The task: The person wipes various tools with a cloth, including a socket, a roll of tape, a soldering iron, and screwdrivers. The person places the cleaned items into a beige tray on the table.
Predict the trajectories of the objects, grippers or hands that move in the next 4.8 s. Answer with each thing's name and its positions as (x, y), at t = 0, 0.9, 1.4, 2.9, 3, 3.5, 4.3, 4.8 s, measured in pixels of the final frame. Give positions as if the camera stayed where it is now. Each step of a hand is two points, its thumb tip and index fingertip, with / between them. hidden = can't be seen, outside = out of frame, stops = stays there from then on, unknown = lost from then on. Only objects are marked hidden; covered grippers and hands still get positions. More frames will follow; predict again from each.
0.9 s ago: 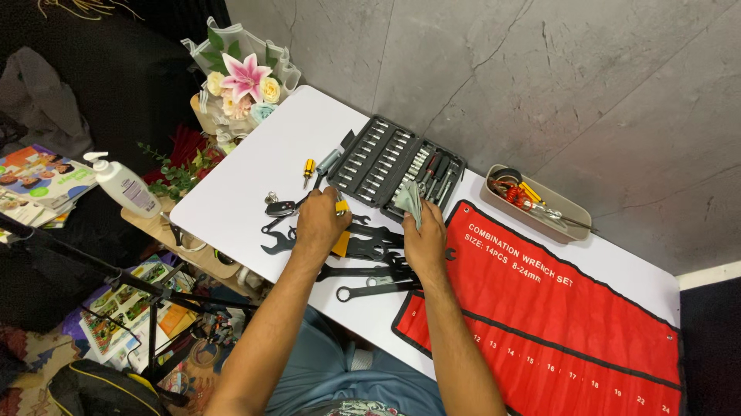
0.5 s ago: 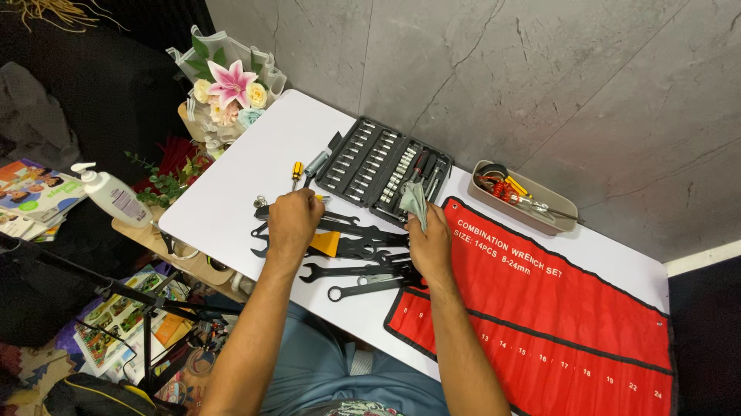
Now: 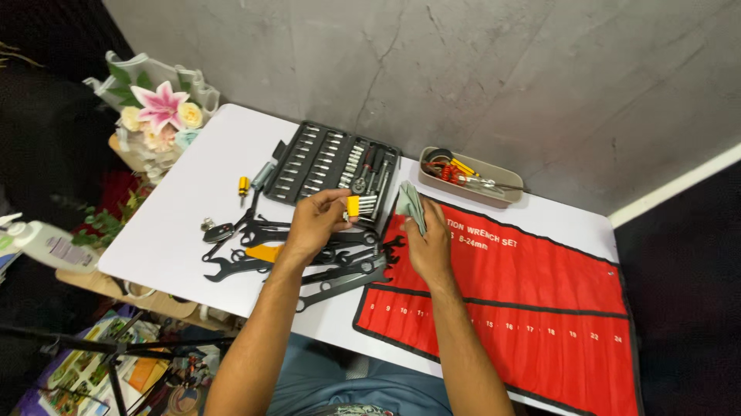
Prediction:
small hex key set in yellow holder: (357, 207) (444, 220) (445, 221) (443, 214) (441, 212) (444, 213) stops
pale green cloth: (410, 205) (464, 220) (468, 221) (464, 224) (484, 224) (458, 226) stops
left hand: (344, 199)/(352, 193) (442, 223)/(447, 215) (443, 226)/(446, 219) (437, 218)/(442, 208) (434, 215)/(439, 206) (437, 219)/(443, 208) (443, 228)/(446, 213) (443, 228)/(441, 215)
right hand: (412, 221)/(414, 197) (461, 244)/(471, 210) (465, 244)/(472, 209) (468, 247)/(468, 215) (480, 246)/(496, 214) (465, 248)/(463, 214) stops

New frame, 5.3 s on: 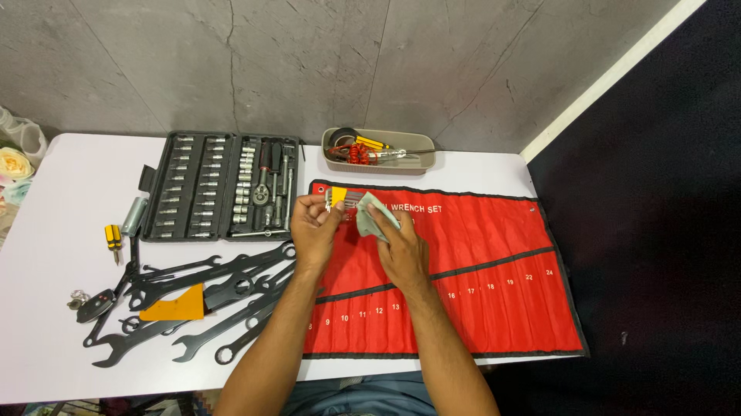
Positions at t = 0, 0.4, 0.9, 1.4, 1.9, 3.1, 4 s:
small hex key set in yellow holder: (340, 199) (370, 205) (353, 200) (359, 207) (356, 215) (358, 211) (379, 208)
pale green cloth: (372, 215) (363, 215) (387, 209) (393, 209) (371, 217) (373, 217) (404, 212)
left hand: (340, 206)/(328, 196) (356, 219)/(353, 196) (350, 212)/(339, 191) (359, 218)/(356, 214) (348, 221)/(353, 220) (349, 220)/(349, 218) (362, 216)/(367, 210)
right hand: (385, 240)/(370, 206) (371, 242)/(363, 203) (392, 232)/(397, 195) (397, 227)/(397, 197) (385, 237)/(375, 204) (381, 237)/(377, 204) (407, 227)/(412, 198)

